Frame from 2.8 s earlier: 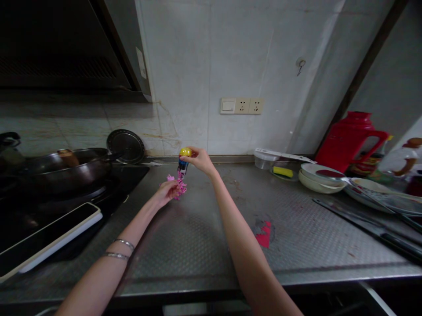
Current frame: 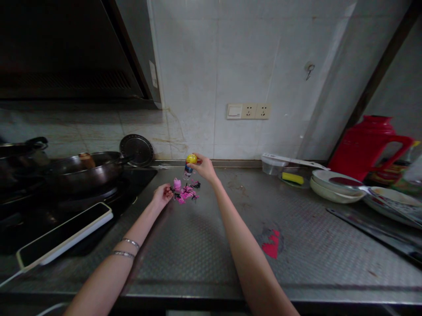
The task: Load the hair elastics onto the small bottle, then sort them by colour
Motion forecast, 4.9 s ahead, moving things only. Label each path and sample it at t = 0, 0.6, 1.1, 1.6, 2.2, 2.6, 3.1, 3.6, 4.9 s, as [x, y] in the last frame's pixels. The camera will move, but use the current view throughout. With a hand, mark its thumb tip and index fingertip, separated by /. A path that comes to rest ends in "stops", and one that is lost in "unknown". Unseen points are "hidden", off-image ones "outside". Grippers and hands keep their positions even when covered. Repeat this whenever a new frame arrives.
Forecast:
small clear plastic bottle: [190, 165] [180, 169] [186, 169] [186, 168] [186, 166] [183, 166] [184, 170] [189, 167] [185, 170]
left hand: [172, 186]/[169, 186] [173, 186]/[176, 180] [181, 189]/[184, 182] [178, 182]/[180, 182] [180, 185]/[182, 184] [175, 183]/[175, 181] [178, 189]/[181, 182] [178, 190]/[179, 183] [180, 191]/[182, 180]
right hand: [189, 165]/[191, 154] [181, 167]/[181, 162] [188, 166]/[185, 162] unknown

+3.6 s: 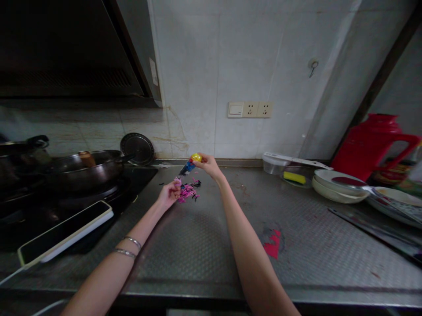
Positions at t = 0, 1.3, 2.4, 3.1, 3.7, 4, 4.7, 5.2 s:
small clear plastic bottle: [189, 166] [185, 169] [180, 169] [182, 169] [179, 169] [174, 173] [180, 170] [187, 166]
right hand: [193, 163]/[192, 158] [186, 164]/[185, 162] [179, 168]/[179, 158] [182, 167]/[182, 161] [177, 168]/[178, 160] [172, 173]/[173, 163] [181, 163]/[182, 159] [188, 158]/[192, 151]

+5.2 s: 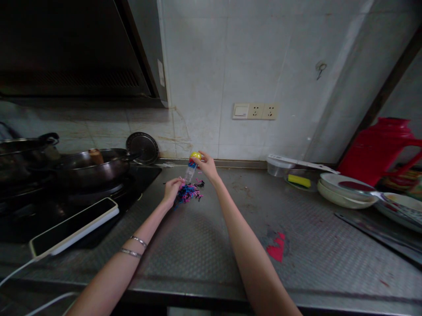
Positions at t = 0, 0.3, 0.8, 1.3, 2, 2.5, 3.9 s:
left hand: [183, 183]/[185, 182] [181, 189]/[185, 182] [183, 190]/[187, 172] [185, 191]/[188, 180] [181, 184]/[184, 181] stops
right hand: [193, 158]/[197, 151] [195, 157]/[196, 153] [189, 161]/[189, 155] [190, 160]/[190, 154] [187, 162]/[188, 151] [187, 164]/[188, 152] [187, 164]/[190, 154]

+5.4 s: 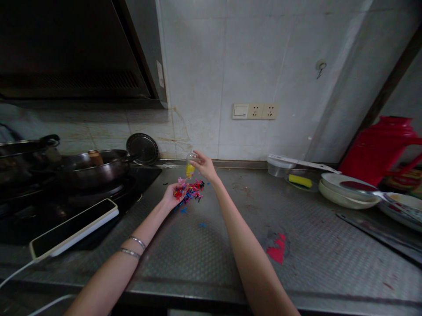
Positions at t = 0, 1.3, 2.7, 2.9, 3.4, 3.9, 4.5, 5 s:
small clear plastic bottle: [191, 164] [183, 174] [187, 171] [187, 171] [190, 169] [190, 169] [189, 169] [197, 164]
right hand: [190, 162]/[192, 151] [181, 175]/[181, 163] [187, 168]/[190, 158] [187, 167]/[190, 157] [191, 164]/[194, 157] [188, 165]/[192, 157] [187, 166]/[190, 157] [198, 158]/[202, 151]

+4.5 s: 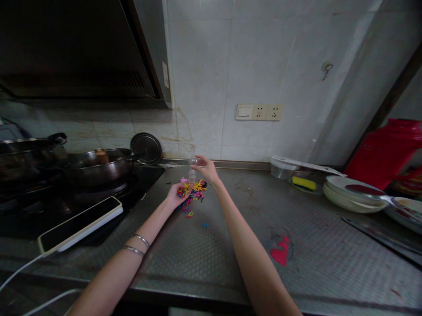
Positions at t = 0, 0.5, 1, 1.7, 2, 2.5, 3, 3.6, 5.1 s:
small clear plastic bottle: [193, 169] [200, 164] [204, 161] [204, 169] [204, 167] [206, 166] [198, 169] [198, 166] [186, 168]
pink bottle cap: [183, 181] hidden hidden [183, 179] [186, 163] [191, 161] [190, 161] [197, 154] [185, 157]
left hand: [186, 188]/[187, 181] [185, 183]/[187, 180] [187, 182]/[190, 178] [187, 184]/[187, 180] [190, 164]/[189, 164] [195, 158]/[194, 159] [196, 159]/[192, 163] [197, 158]/[197, 150] [165, 178]/[166, 174]
right hand: [191, 166]/[194, 157] [202, 158]/[205, 151] [208, 156]/[211, 151] [213, 161]/[215, 162] [213, 166]/[213, 167] [213, 167]/[213, 167] [198, 181]/[201, 171] [195, 177]/[198, 169] [185, 175]/[187, 168]

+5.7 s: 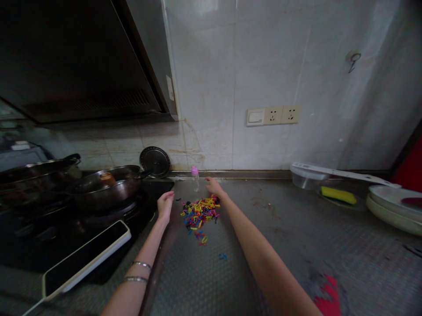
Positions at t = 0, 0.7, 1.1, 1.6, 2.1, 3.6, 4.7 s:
bunch of colourful hair elastics: [200, 213] [202, 213] [206, 212] [207, 214] [193, 219] [191, 223] [189, 228]
left hand: [174, 198]/[175, 193] [194, 204]/[194, 203] [204, 217]/[200, 200] [203, 217]/[205, 206] [190, 201]/[191, 201] [186, 197]/[187, 197] [193, 207]/[193, 209]
right hand: [206, 187]/[204, 180] [215, 188]/[212, 186] [226, 195]/[222, 192] [220, 202]/[217, 200] [198, 223]/[194, 204] [198, 206]/[194, 202] [205, 221]/[200, 220]

